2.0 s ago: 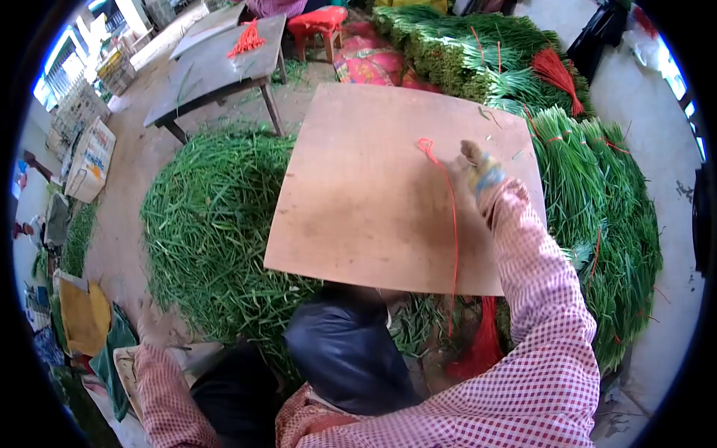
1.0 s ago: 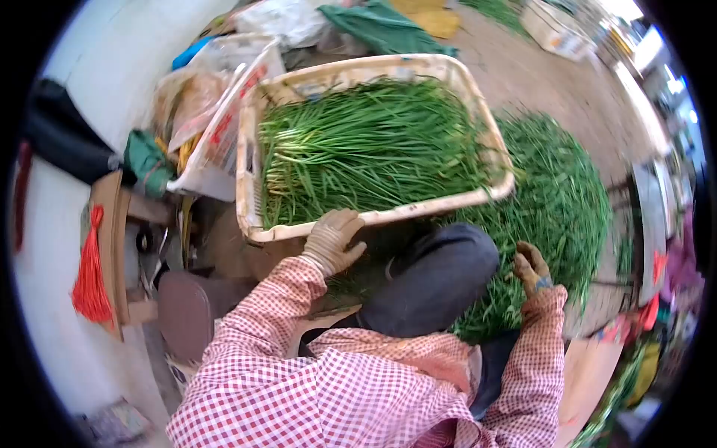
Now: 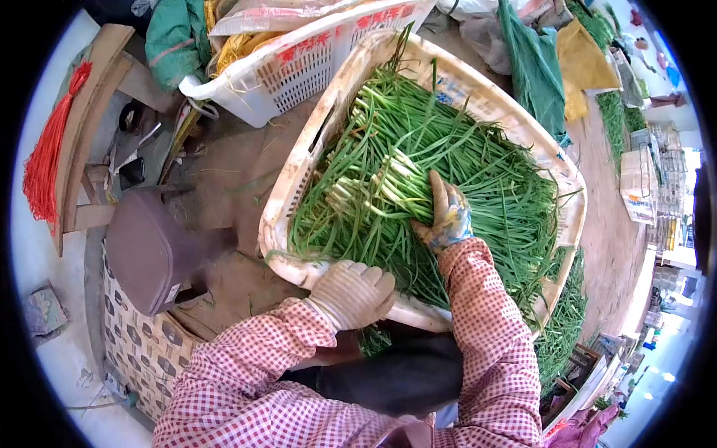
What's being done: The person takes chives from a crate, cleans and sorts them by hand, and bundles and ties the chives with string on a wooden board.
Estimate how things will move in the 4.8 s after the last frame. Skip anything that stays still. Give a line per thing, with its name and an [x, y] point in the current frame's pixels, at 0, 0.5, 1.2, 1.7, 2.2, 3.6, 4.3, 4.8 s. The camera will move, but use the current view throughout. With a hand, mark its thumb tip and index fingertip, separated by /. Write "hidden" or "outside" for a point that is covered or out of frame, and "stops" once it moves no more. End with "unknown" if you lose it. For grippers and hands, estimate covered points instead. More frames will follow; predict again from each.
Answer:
bunch of green chives: [437, 196] [470, 199] [435, 238] [562, 317] [575, 417] outside outside outside
left hand: [390, 296]/[379, 290] [392, 302]/[395, 270] [428, 211]/[410, 187] [554, 356]/[577, 283] outside/[524, 418] [520, 440]/[519, 436] [544, 433]/[541, 430] [565, 434]/[564, 427]
right hand: [417, 224]/[432, 169] [461, 221]/[480, 166] [458, 267]/[489, 204] [521, 322]/[550, 255] [574, 438]/[590, 432] outside outside/[476, 440] outside

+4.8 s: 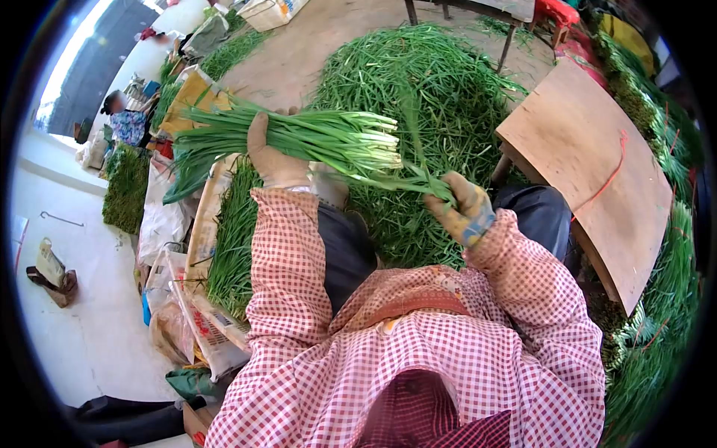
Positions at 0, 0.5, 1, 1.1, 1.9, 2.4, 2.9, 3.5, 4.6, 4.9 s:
bunch of green chives: [294, 137] [283, 150] [325, 156] [329, 159] [319, 143] [311, 149] [302, 160] [272, 160] [300, 163] [240, 167]
left hand: [263, 116]/[274, 112] [240, 146]/[244, 124] [302, 138]/[304, 122] [304, 133]/[311, 130] [282, 123]/[292, 118] [263, 137]/[274, 131] [262, 147]/[277, 141] [249, 147]/[255, 142] [263, 152]/[273, 145] [200, 169]/[211, 158]
right hand: [427, 204]/[430, 190] [452, 233]/[452, 210] [402, 171]/[406, 163] [407, 174]/[408, 170] [408, 187]/[403, 190] [397, 178]/[396, 177] [403, 197]/[403, 204] [354, 200]/[367, 180] [367, 195]/[367, 201] [389, 209]/[394, 213]

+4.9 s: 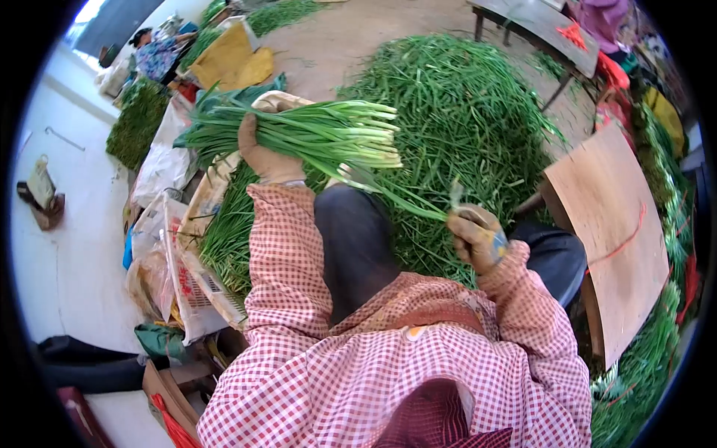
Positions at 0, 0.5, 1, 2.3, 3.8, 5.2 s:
bunch of green chives: [297, 129] [340, 137] [365, 139] [416, 179] [373, 125] [446, 177]
left hand: [249, 117]/[265, 108] [285, 126]/[305, 104] [370, 124]/[378, 109] [395, 172]/[443, 161] [398, 116]/[403, 119] [445, 180]/[469, 170]
right hand: [450, 220]/[452, 225] [457, 148]/[472, 126] [433, 235]/[458, 149] [444, 260]/[430, 259] [449, 227]/[480, 157] [466, 238]/[446, 254]

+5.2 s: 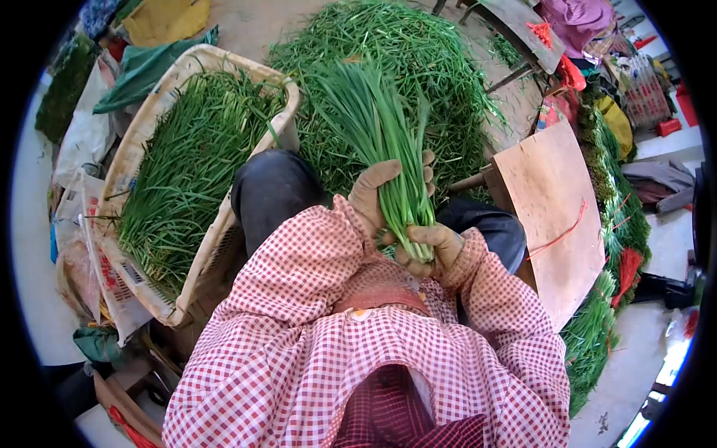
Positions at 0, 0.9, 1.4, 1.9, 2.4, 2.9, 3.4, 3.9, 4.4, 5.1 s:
bunch of green chives: [387, 151] [574, 132] [494, 134] [521, 148] [549, 206] [546, 208] [547, 202] stops
left hand: [397, 161]/[421, 151] [571, 211]/[578, 183] [554, 169]/[556, 154] [568, 194]/[569, 188] [566, 151]/[558, 145] [549, 250]/[553, 243] [559, 209]/[552, 201] [589, 236]/[589, 229] [562, 248]/[565, 243] [475, 109]/[481, 89]
right hand: [414, 226]/[389, 240] [583, 173]/[597, 155] [594, 186]/[584, 175] [549, 244]/[570, 207] [554, 287]/[570, 256] [550, 273]/[575, 260] stops

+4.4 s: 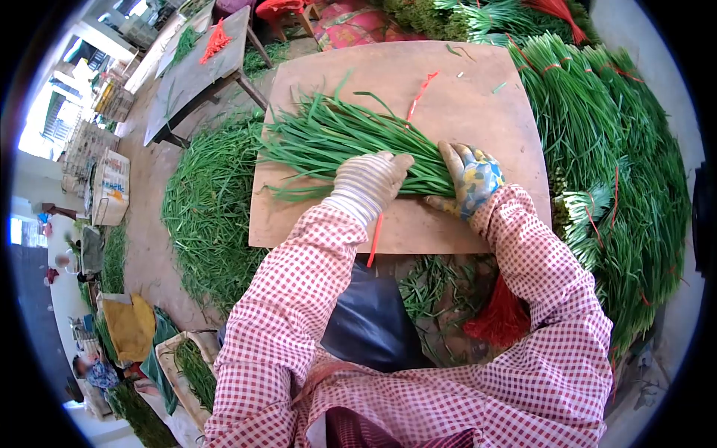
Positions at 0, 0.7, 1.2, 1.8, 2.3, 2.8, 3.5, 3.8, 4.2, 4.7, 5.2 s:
bunch of green chives: hidden hidden hidden hidden [235, 398] [235, 398] [235, 398] [243, 401] [247, 398] [247, 398] [214, 391]
left hand: [404, 172]/[403, 159] [208, 243]/[197, 224] [341, 129]/[339, 130] [261, 314]/[253, 285] [240, 410]/[241, 405] outside [258, 438]/[253, 439] [257, 438]/[252, 439] [254, 438]/[250, 439] [253, 439]/[250, 441] outside
right hand: [435, 197]/[446, 143] [436, 192]/[445, 141] [439, 196]/[447, 144] [446, 169]/[448, 126] [239, 212]/[221, 185] [223, 417]/[217, 414] [242, 437]/[222, 441] [244, 433]/[228, 438] [245, 433]/[229, 432] [244, 431]/[231, 430] [227, 429]/[210, 429]

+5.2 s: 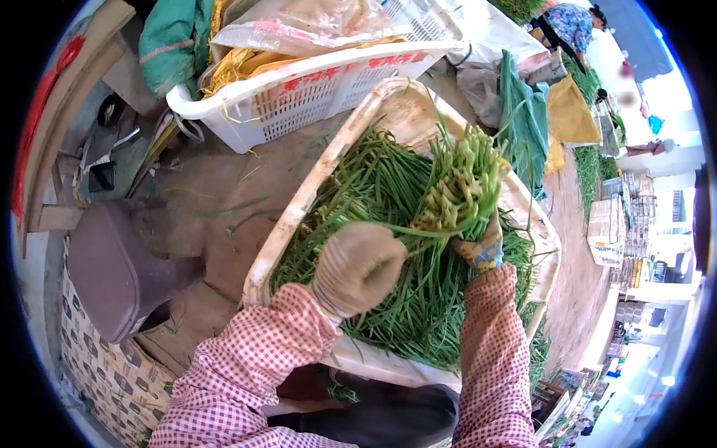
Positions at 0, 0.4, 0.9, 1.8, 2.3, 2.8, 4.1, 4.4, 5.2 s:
bunch of green chives: [465, 196] [425, 254] [419, 276] [424, 252] [426, 262] [438, 271] [515, 367] [515, 422] [490, 431]
smaller bunch of green chives: hidden hidden hidden [458, 321] [444, 301] [485, 336] stops
left hand: [397, 263]/[397, 257] [404, 154]/[434, 177] [419, 290]/[420, 289] [433, 318]/[441, 318] [408, 313]/[405, 292] [407, 329]/[398, 284] [405, 328]/[425, 302] [480, 372]/[490, 358] outside/[497, 443]
right hand: [447, 231]/[481, 192] [446, 283]/[470, 246] [459, 284]/[443, 260] [467, 318]/[431, 303] [453, 346]/[459, 317] [471, 355]/[470, 324] outside/[529, 421] outside outside

